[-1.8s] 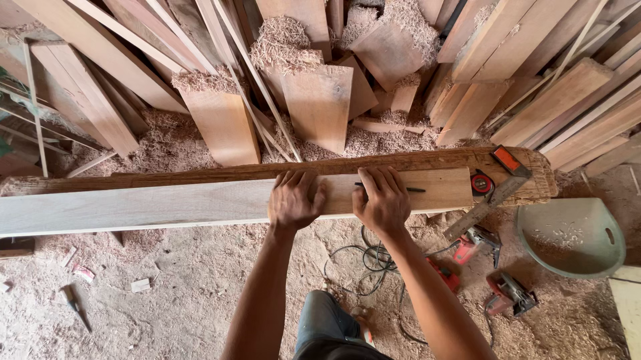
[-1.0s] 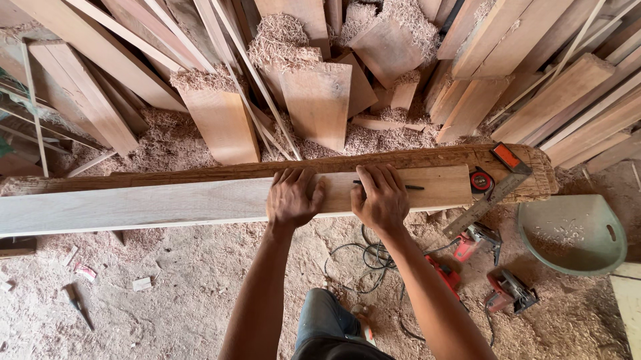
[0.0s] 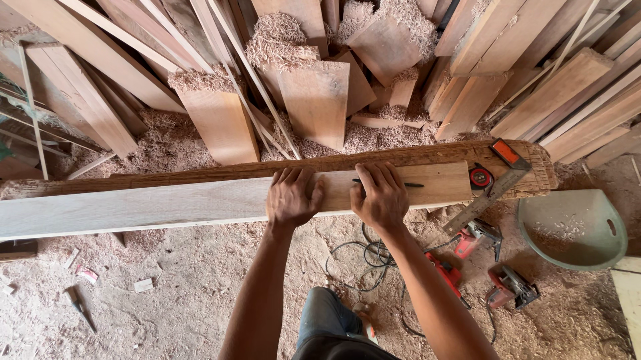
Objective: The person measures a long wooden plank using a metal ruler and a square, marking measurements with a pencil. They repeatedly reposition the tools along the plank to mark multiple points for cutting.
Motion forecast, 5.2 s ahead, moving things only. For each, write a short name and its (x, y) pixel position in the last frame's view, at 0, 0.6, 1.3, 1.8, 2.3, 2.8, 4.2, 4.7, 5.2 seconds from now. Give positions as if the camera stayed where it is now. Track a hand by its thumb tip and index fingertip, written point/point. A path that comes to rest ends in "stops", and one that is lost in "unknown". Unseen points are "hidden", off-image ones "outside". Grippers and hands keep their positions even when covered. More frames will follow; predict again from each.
metal try square with orange handle: (497, 189) (497, 189) (497, 189) (526, 185) (479, 206) (434, 184) (436, 171) stops
black marking pen: (388, 183) (388, 183) (493, 249) (482, 245) (470, 242) (458, 239) (548, 207) (484, 175) (493, 136)
left hand: (320, 181)/(312, 176) (320, 180)/(312, 169) (321, 178)/(310, 166) (317, 175)/(310, 164) (418, 203)/(423, 197) (438, 238)/(446, 208) (422, 227)/(436, 198) stops
right hand: (362, 180)/(361, 166) (354, 175)/(357, 163) (483, 224)/(502, 225) (506, 193)/(496, 203) (509, 205)/(516, 188) (443, 223)/(435, 223) (544, 204)/(520, 199) (480, 178)/(478, 174) (491, 139)/(481, 142)

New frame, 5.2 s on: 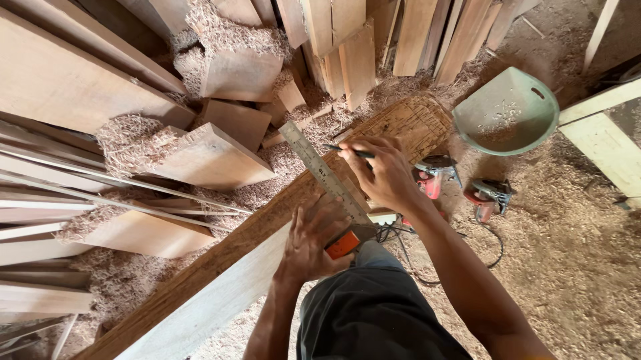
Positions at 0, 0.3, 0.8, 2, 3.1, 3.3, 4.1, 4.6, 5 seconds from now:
metal try square with orange handle: (335, 189) (335, 189) (348, 201) (247, 357) (219, 355) (218, 357) outside stops
black marking pen: (351, 151) (423, 212) (386, 228) (229, 264) (188, 279) stops
left hand: (349, 259)/(348, 226) (351, 257)/(350, 224) (319, 238)/(312, 221) (251, 354)/(257, 344) (231, 355)/(234, 347) (229, 356)/(233, 349) outside/(217, 352) outside/(220, 351) outside/(222, 351)
right hand: (348, 158)/(346, 158) (405, 209)/(399, 215) (362, 229)/(374, 246) (225, 274)/(222, 268) (194, 300)/(195, 291) stops

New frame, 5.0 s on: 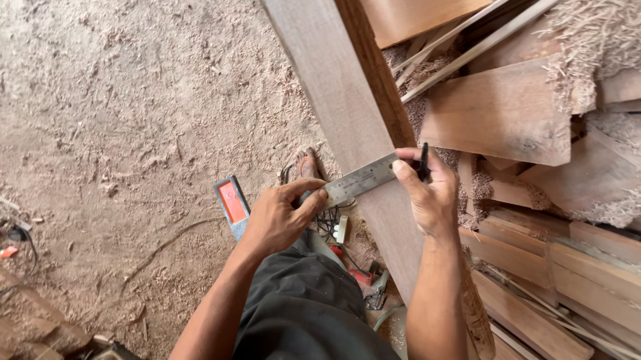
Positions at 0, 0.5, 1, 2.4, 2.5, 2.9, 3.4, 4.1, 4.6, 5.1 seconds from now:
metal try square with orange handle: (327, 195) (327, 195) (324, 191) (313, 163) (313, 162) (313, 163) (314, 163) (314, 166) (288, 162) outside
black marking pen: (424, 162) (424, 164) (425, 162) (413, 128) (413, 129) (412, 130) (412, 130) (413, 130) (397, 115) outside
left hand: (322, 195)/(322, 185) (321, 195)/(322, 184) (321, 190)/(320, 182) (307, 162)/(307, 156) (307, 161)/(308, 157) (306, 161)/(307, 155) (307, 162)/(309, 156) (310, 162)/(309, 161) (283, 159)/(282, 156) outside
right hand: (397, 166)/(399, 156) (398, 164)/(400, 154) (397, 163)/(401, 149) (381, 131)/(387, 122) (381, 132)/(388, 124) (381, 132)/(387, 122) (381, 132)/(386, 122) (385, 133)/(389, 120) (364, 116)/(371, 111) outside

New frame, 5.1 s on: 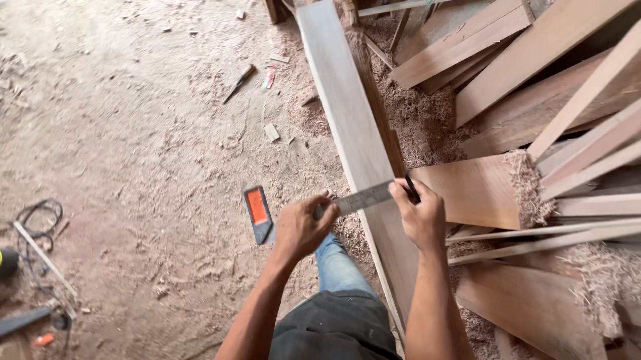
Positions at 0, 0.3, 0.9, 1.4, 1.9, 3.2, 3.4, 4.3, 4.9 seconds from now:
metal try square with orange handle: (335, 208) (325, 153) (325, 153) (326, 151) (325, 150) (317, 107) (309, 86) stops
black marking pen: (412, 189) (396, 137) (396, 139) (395, 138) (396, 134) (382, 83) (373, 62) stops
left hand: (334, 206)/(330, 205) (325, 151)/(317, 154) (326, 152)/(316, 160) (325, 150)/(316, 159) (327, 146)/(317, 158) (318, 106)/(313, 115) (311, 83)/(304, 92) (309, 81)/(302, 92) (307, 78)/(301, 89)
right hand: (394, 184)/(396, 181) (380, 132)/(382, 130) (374, 138)/(378, 136) (375, 134)/(378, 133) (376, 132)/(380, 131) (368, 82)/(368, 84) (358, 62)/(358, 64) (350, 65)/(354, 66) (351, 63)/(354, 66)

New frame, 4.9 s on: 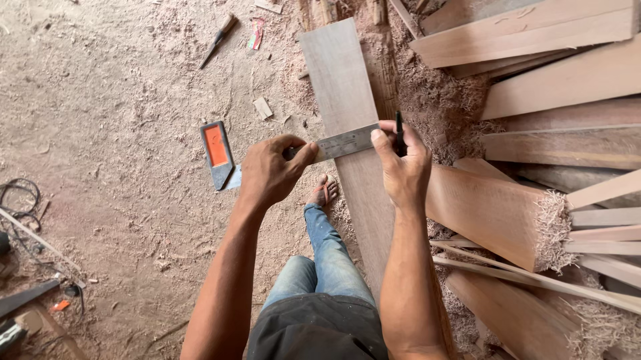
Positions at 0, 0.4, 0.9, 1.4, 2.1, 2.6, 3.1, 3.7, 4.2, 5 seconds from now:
black marking pen: (400, 133) (401, 134) (401, 135) (398, 132) (398, 140) (400, 140) (403, 139) (400, 139) (399, 137) (391, 150)
right hand: (375, 134)/(378, 128) (377, 133)/(381, 128) (378, 133)/(381, 128) (375, 135)/(378, 130) (378, 136)/(376, 134) (380, 134)/(380, 131) (380, 134)/(383, 128) (375, 137)/(379, 132) (372, 139)/(378, 130) (368, 147)/(377, 148)

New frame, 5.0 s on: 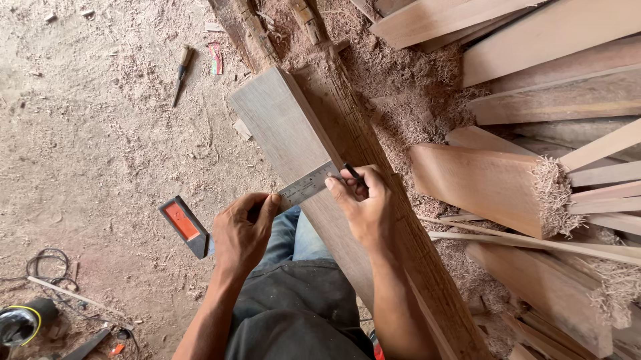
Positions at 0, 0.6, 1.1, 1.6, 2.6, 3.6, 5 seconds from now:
metal try square with orange handle: (276, 202) (277, 200) (276, 201) (279, 200) (282, 200) (283, 200) outside
black marking pen: (356, 177) (356, 182) (367, 174) (365, 177) (364, 175) (363, 175) outside
left hand: (275, 197)/(272, 198) (275, 196)/(270, 196) (276, 197)/(274, 195) (277, 193)/(274, 193) (278, 193)/(280, 196) (278, 193)/(280, 200) outside
right hand: (331, 181)/(342, 178) (331, 180)/(346, 181) (333, 178)/(342, 163) (334, 179)/(341, 160) (336, 178)/(344, 160) (338, 180)/(344, 160) outside

